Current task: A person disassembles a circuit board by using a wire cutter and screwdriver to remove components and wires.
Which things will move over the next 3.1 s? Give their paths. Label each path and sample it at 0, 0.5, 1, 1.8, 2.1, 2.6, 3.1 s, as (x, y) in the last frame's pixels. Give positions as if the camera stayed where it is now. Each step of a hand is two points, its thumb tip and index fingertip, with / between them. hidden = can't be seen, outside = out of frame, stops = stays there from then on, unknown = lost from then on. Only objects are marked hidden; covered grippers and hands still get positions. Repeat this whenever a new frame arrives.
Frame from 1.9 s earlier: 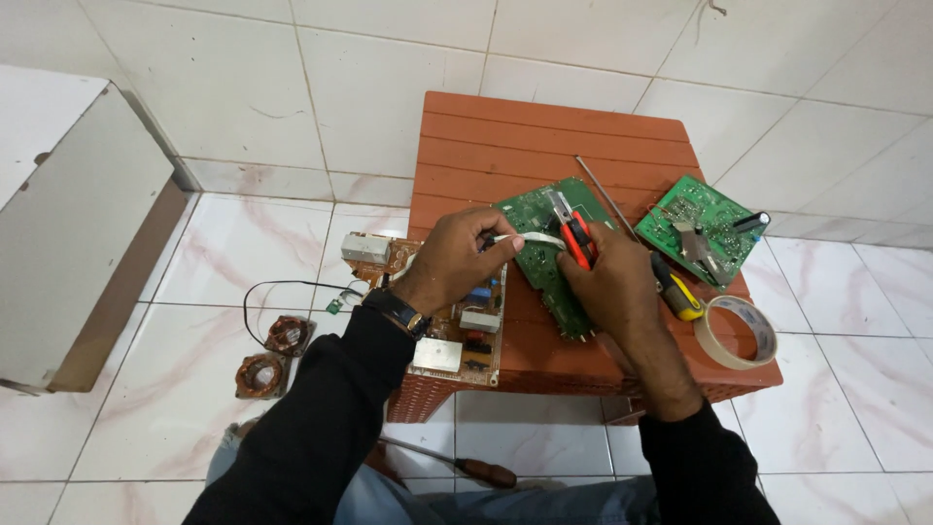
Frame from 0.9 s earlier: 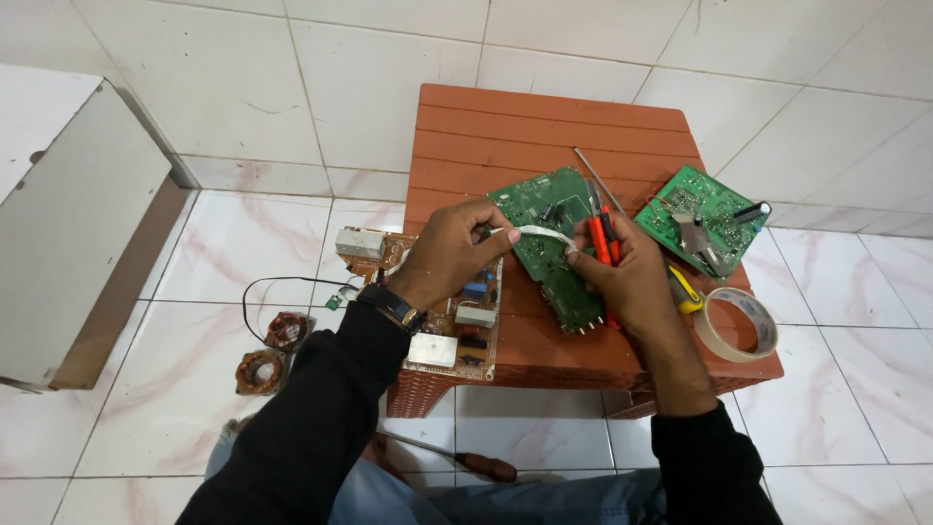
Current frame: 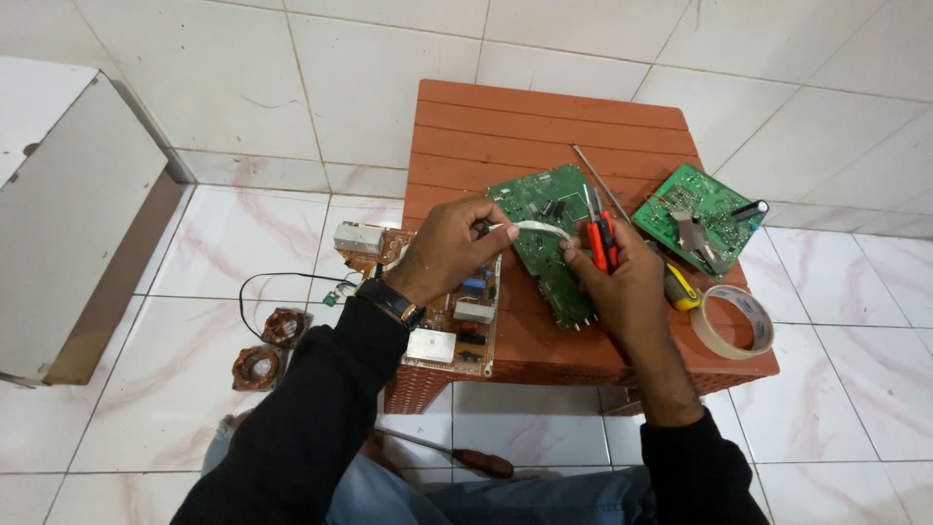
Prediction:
red utility knife: (604, 248) (609, 252) (609, 250) (616, 254) (669, 283) (695, 353) (666, 340)
right hand: (570, 256)/(583, 227) (569, 253)/(586, 228) (569, 250)/(584, 230) (577, 251)/(591, 223) (629, 282)/(654, 242) (676, 376)/(701, 344) (656, 352)/(684, 322)

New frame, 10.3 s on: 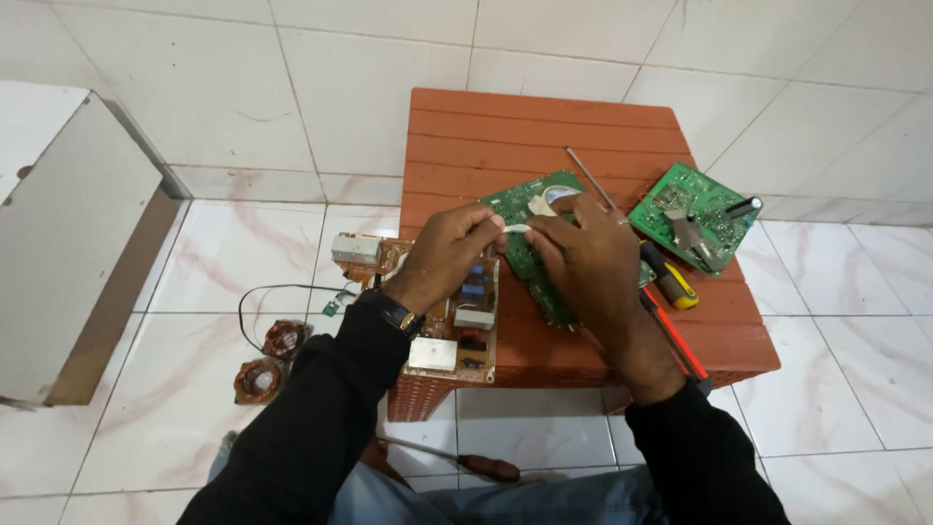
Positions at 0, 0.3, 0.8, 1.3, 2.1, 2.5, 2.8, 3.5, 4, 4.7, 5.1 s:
red utility knife: (675, 338) (675, 338) (675, 338) (675, 338) (675, 338) (675, 338) (675, 338) (672, 326) (685, 355) (683, 319) (662, 316)
roll of masking tape: (560, 209) (561, 210) (570, 206) (567, 205) (566, 208) (594, 206) (744, 296) (743, 329) stops
white taped cable: (518, 229) (517, 226) (530, 224) (524, 225) (528, 226) (543, 221) (545, 220) (551, 226) (550, 221) (550, 225) (548, 217)
left hand: (503, 219)/(506, 246) (498, 215)/(507, 212) (510, 220)/(501, 244) (503, 215)/(498, 252) (510, 223)/(507, 251) (511, 216)/(509, 246) (512, 227)/(510, 244) (512, 228)/(502, 249) (510, 227)/(508, 243) (508, 224)/(503, 232) (495, 200)/(495, 209)
right hand: (525, 229)/(528, 222) (531, 227)/(533, 220) (535, 227)/(538, 217) (535, 229)/(537, 220) (537, 228)/(537, 218) (582, 231)/(578, 213) (726, 303)/(744, 268) (667, 335)/(686, 315) (682, 388)/(711, 347) (677, 299)/(673, 272) (649, 304)/(655, 275)

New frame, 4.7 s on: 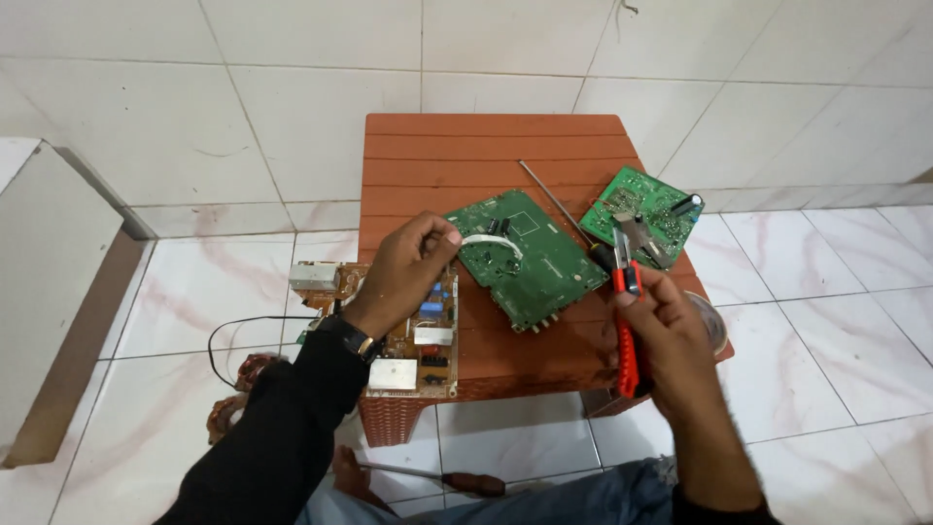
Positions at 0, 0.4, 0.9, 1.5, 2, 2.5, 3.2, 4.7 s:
red utility knife: (627, 318) (613, 316) (619, 318) (448, 359) (441, 368) (493, 374) (589, 301) hidden
brown circuit board with dark green underside: (404, 328) (404, 328) (404, 328) (416, 306) (401, 307) (406, 271) (470, 247) (474, 246)
left hand: (457, 240)/(456, 248) (443, 219)/(446, 227) (421, 205)/(442, 223) (385, 208)/(405, 217) (317, 263)/(302, 247) (291, 210)/(285, 159) (476, 180)/(463, 188) (457, 168)/(436, 207)
right hand: (623, 300)/(620, 274) (600, 307)/(605, 279) (579, 317)/(603, 294) (410, 376)/(430, 342) (407, 384)/(422, 341) (463, 361)/(490, 338) (615, 258)/(588, 247) (521, 221)/(523, 250)

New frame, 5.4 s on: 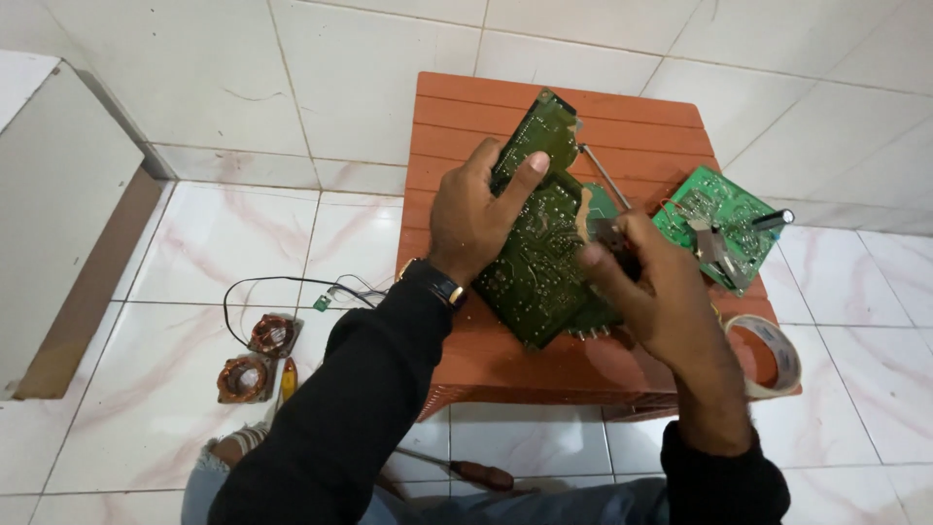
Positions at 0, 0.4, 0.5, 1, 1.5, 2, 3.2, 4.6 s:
left hand: (548, 145)/(511, 182) (552, 150)/(516, 186) (552, 152)/(515, 187) (554, 153)/(514, 189) (554, 157)/(515, 188) (554, 161)/(514, 188) (556, 160)/(527, 178) (551, 154)/(528, 161)
right hand: (579, 256)/(596, 256) (551, 273)/(604, 242) (548, 270)/(601, 240) (542, 266)/(599, 249) (537, 258)/(598, 246) (541, 252)/(595, 249) (549, 249)/(595, 254) (529, 265)/(596, 260)

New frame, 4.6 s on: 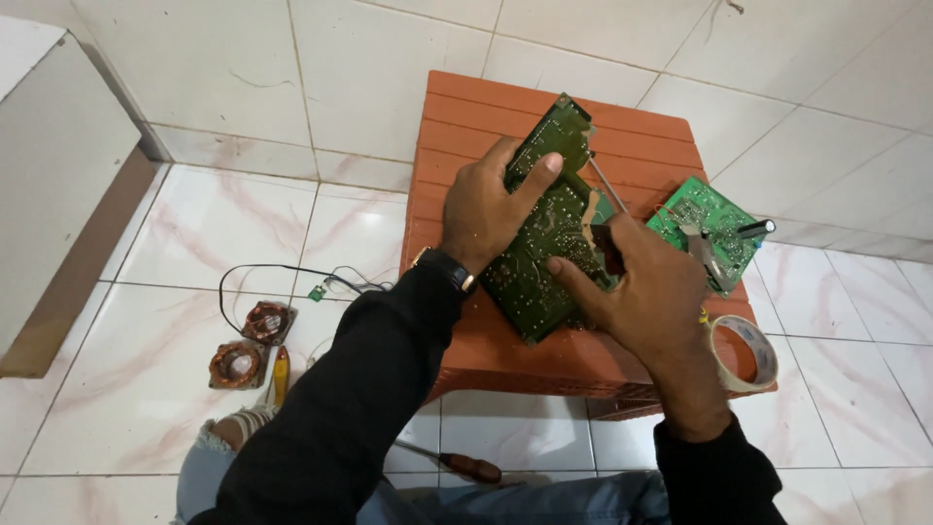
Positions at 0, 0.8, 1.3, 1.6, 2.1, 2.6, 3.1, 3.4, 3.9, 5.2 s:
red utility knife: (608, 255) (606, 254) (606, 260) (609, 260) (613, 240) (674, 275) (656, 304) (648, 318) (671, 319) hidden
left hand: (566, 157)/(539, 164) (571, 160)/(530, 186) (570, 162)/(531, 182) (572, 160)/(528, 184) (571, 163)/(525, 190) stops
right hand: (538, 260)/(600, 259) (544, 253)/(598, 258) (552, 248)/(598, 269) (547, 259)/(605, 264) (583, 240)/(619, 280) (581, 227)/(611, 273) (637, 247)/(656, 293) (621, 314)/(643, 339) (644, 322)/(662, 319) (609, 201)/(596, 237)

